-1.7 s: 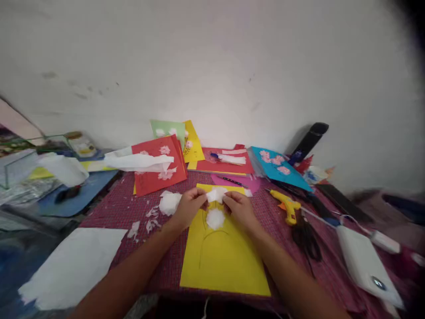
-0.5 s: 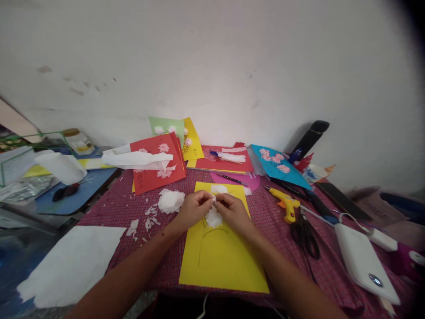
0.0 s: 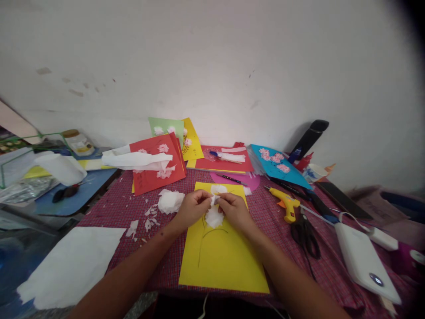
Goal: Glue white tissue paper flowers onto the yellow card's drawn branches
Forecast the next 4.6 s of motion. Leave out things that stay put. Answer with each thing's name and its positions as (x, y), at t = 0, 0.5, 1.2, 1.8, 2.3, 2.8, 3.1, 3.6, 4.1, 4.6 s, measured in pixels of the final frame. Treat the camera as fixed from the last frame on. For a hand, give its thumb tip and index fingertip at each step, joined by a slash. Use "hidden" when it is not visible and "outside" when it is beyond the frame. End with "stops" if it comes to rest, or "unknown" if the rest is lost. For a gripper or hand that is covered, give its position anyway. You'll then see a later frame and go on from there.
small layered white tissue paper piece: (213, 200) (206, 190) (212, 200) stops
left hand: (212, 199)/(212, 201) (203, 191)/(200, 191) (212, 198)/(212, 200) (213, 200)/(214, 201) (215, 203)/(213, 202) (215, 203)/(213, 202) (214, 201)/(212, 204) stops
right hand: (219, 200)/(215, 205) (224, 195)/(223, 199) (218, 203)/(214, 202) (217, 203)/(214, 204) (217, 203)/(214, 206) (217, 203)/(215, 206) (217, 202)/(215, 207) (217, 203)/(215, 207) (218, 200)/(217, 205) (219, 199)/(219, 205)

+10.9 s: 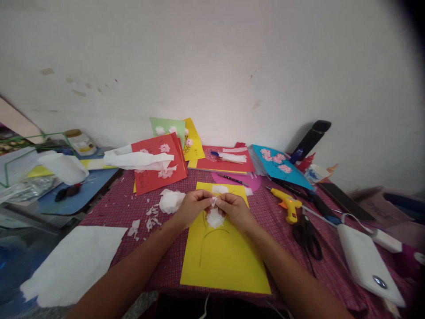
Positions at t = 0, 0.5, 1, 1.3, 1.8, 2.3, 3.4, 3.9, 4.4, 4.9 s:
small layered white tissue paper piece: (214, 201) (215, 202) (208, 192) (204, 189) (212, 198) (214, 199) (216, 200) (214, 201) (213, 195) (210, 195)
left hand: (214, 200)/(214, 200) (214, 201)/(215, 201) (204, 191)/(202, 190) (202, 189)/(198, 188) (212, 197)/(211, 196) (214, 202)/(214, 198) (217, 204)/(215, 198) (213, 199)/(213, 199) (210, 196)/(209, 196) (208, 195)/(206, 194)
right hand: (217, 201)/(218, 207) (216, 201)/(220, 206) (223, 198)/(224, 201) (224, 204)/(224, 207) (220, 202)/(217, 203) (216, 203)/(217, 206) (217, 204)/(218, 206) (216, 204)/(217, 206) (222, 196)/(222, 199) (225, 195)/(228, 199)

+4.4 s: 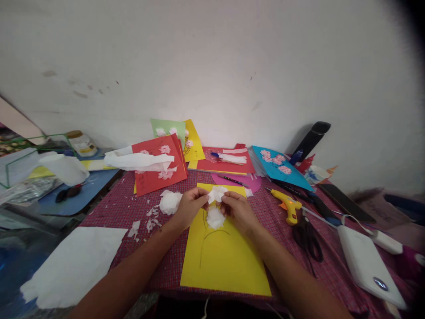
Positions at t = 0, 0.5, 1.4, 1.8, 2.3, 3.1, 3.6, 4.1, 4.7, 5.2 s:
small layered white tissue paper piece: (213, 196) (210, 196) (214, 202) (214, 204) (214, 205) (216, 204) (216, 204) (215, 206) (208, 196) (215, 202)
left hand: (210, 197)/(209, 197) (208, 196)/(206, 195) (216, 208)/(219, 203) (214, 202)/(217, 200) (215, 200)/(215, 205) (216, 205)/(213, 205) (217, 205)/(215, 207) (215, 200)/(216, 205) (207, 198)/(207, 193) (214, 203)/(213, 194)
right hand: (222, 197)/(222, 201) (225, 196)/(228, 200) (219, 203)/(218, 205) (220, 202)/(219, 202) (220, 201)/(219, 204) (221, 196)/(224, 204) (222, 195)/(224, 205) (221, 196)/(224, 206) (220, 208)/(223, 214) (218, 202)/(223, 207)

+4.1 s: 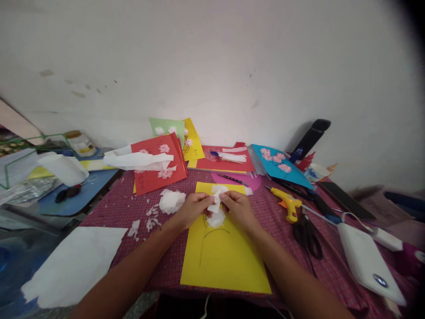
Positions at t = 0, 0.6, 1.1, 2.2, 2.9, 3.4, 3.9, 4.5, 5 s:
small layered white tissue paper piece: (214, 205) (207, 194) (215, 201) (216, 200) (216, 201) (217, 204) (214, 203) stops
left hand: (214, 198)/(216, 204) (207, 197)/(206, 192) (214, 202)/(213, 193) (215, 201)/(212, 206) (215, 204)/(213, 202) (216, 203)/(213, 203) (214, 202)/(213, 201) (215, 200)/(214, 201) (216, 202)/(215, 203)
right hand: (221, 194)/(224, 205) (220, 207)/(223, 213) (217, 201)/(222, 206) (218, 201)/(222, 206) (216, 204)/(220, 200) (221, 205)/(223, 205) (219, 205)/(218, 205) (218, 202)/(219, 205) (217, 200)/(218, 205)

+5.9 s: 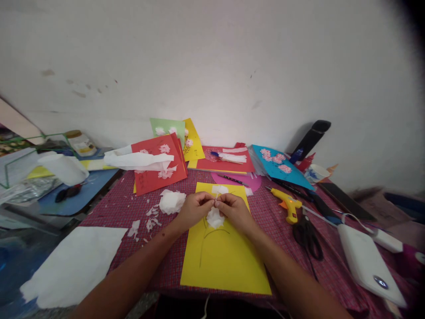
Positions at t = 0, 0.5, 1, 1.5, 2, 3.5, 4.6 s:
small layered white tissue paper piece: (216, 201) (216, 201) (216, 201) (217, 201) (216, 201) (216, 201) (205, 190)
left hand: (214, 202)/(216, 204) (214, 203)/(216, 205) (214, 203)/(216, 205) (215, 203)/(218, 205) (214, 201)/(217, 205) (214, 201)/(214, 206) (203, 189)/(201, 192)

